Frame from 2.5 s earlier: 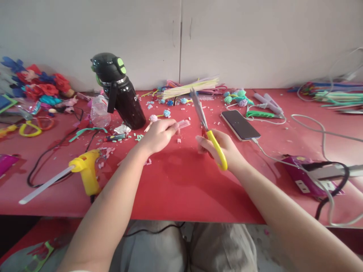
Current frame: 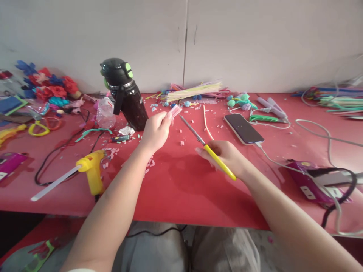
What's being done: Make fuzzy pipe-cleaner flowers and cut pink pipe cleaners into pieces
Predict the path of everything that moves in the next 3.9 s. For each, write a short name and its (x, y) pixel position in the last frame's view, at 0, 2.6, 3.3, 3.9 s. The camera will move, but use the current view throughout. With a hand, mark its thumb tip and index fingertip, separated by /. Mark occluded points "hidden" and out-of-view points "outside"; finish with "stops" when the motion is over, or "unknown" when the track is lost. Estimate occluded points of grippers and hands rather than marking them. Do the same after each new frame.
scissors with yellow and red handles: (206, 147) (219, 140) (214, 133) (221, 132)
bunch of pink pipe cleaners: hidden (180, 138) (191, 149) (177, 124)
right hand: (193, 153)/(212, 159) (206, 138)/(219, 158) (195, 147)/(203, 149) (207, 135)/(217, 150)

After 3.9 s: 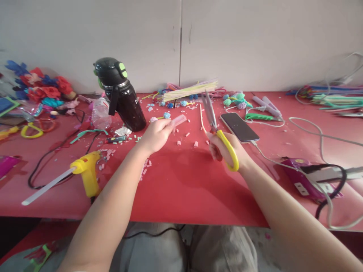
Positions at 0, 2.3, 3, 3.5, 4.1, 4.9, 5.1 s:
scissors with yellow and red handles: (217, 131) (212, 136) (214, 130) (200, 147) stops
bunch of pink pipe cleaners: (173, 124) (177, 134) (186, 146) (161, 114) (174, 125) (176, 131) (175, 131)
left hand: (177, 121)/(170, 135) (186, 131)/(174, 144) (196, 145)/(183, 155) (163, 110)/(162, 125) (178, 121)/(172, 135) (184, 128)/(176, 139) (183, 129)/(176, 138)
right hand: (203, 135)/(213, 150) (201, 138)/(213, 158) (193, 142)/(202, 146) (190, 153)/(209, 157) (187, 150)/(207, 157) (198, 152)/(212, 160) (196, 152)/(211, 161)

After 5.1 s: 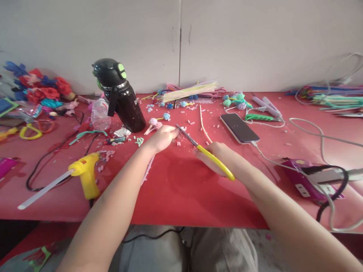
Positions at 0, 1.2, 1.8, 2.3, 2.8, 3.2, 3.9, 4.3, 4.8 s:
scissors with yellow and red handles: (201, 149) (210, 131) (206, 139) (198, 147) (200, 146) (202, 148) (206, 147) (205, 148) (211, 134)
bunch of pink pipe cleaners: (175, 132) (188, 151) (166, 118) (172, 123) (171, 123) (175, 125) (176, 134) (179, 136) (182, 140)
left hand: (182, 129)/(175, 139) (201, 151)/(191, 161) (172, 115)/(167, 129) (178, 119)/(168, 134) (178, 119)/(170, 133) (180, 122)/(171, 135) (180, 133)/(176, 143) unknown
right hand: (195, 153)/(211, 162) (188, 147)/(201, 147) (193, 145)/(210, 153) (186, 153)/(206, 157) (187, 151)/(207, 157) (188, 152)/(211, 158) (194, 151)/(214, 166) (192, 150)/(212, 164) (195, 140)/(207, 156)

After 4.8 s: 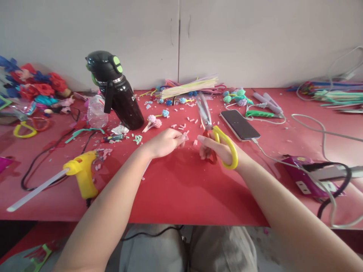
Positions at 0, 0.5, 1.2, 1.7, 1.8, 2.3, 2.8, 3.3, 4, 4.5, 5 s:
scissors with yellow and red handles: (211, 131) (215, 125) (201, 144) (198, 146) (199, 147) (206, 150) (204, 149) (215, 128) (217, 125) (205, 142) (199, 145)
bunch of pink pipe cleaners: (181, 138) (188, 147) (163, 115) (172, 123) (172, 123) (153, 164) (154, 161) (155, 166) (156, 164) (162, 119) (151, 157)
left hand: (189, 138)/(180, 148) (200, 148)/(190, 159) (171, 109)/(167, 126) (180, 120)/(170, 134) (181, 121)/(171, 135) (184, 134)/(180, 141) (185, 134)/(179, 141) (195, 142)/(190, 155) (198, 153)/(190, 163) (169, 115)/(168, 126) (179, 121)/(173, 134)
right hand: (195, 137)/(207, 154) (192, 143)/(202, 144) (189, 152)/(209, 155) (186, 151)/(206, 156) (187, 151)/(208, 158) (200, 155)/(220, 166) (193, 153)/(212, 163) (194, 140)/(206, 151) (194, 145)/(204, 145) (193, 148)/(213, 152) (188, 151)/(209, 155)

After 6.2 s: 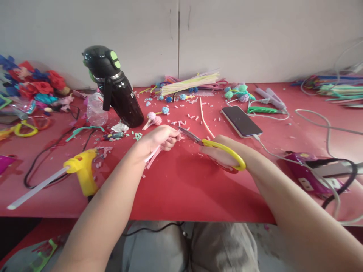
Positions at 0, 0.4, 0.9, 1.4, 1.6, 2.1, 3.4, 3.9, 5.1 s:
scissors with yellow and red handles: (206, 143) (217, 123) (221, 120) (208, 136) (202, 141) (204, 143) hidden (211, 124) (202, 142)
bunch of pink pipe cleaners: (157, 151) (156, 159) (158, 159) (161, 113) (164, 115) (153, 152) (157, 151) (160, 160) hidden
left hand: (181, 134)/(177, 139) (196, 138)/(186, 149) (203, 145)/(190, 157) (167, 109)/(166, 122) (172, 111)/(169, 125) (181, 120)/(172, 133) (183, 131)/(178, 137) (198, 144)/(192, 155) unknown
right hand: (197, 145)/(220, 159) (196, 133)/(207, 146) (194, 138)/(207, 138) (196, 144)/(215, 148) (192, 147)/(210, 151) (195, 149)/(212, 155) unknown

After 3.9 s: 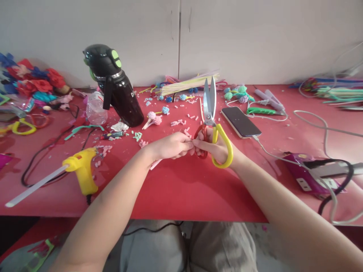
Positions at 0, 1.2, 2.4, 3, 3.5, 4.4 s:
scissors with yellow and red handles: (211, 124) (202, 143) (205, 144) (211, 124) (220, 120) (200, 142)
bunch of pink pipe cleaners: (160, 160) hidden (159, 148) (163, 158) (187, 141) (175, 120)
right hand: (190, 141)/(202, 142) (190, 148)/(212, 152) (197, 150)/(215, 157) (188, 141)/(200, 144) (197, 134)/(209, 141) (189, 149)/(212, 154)

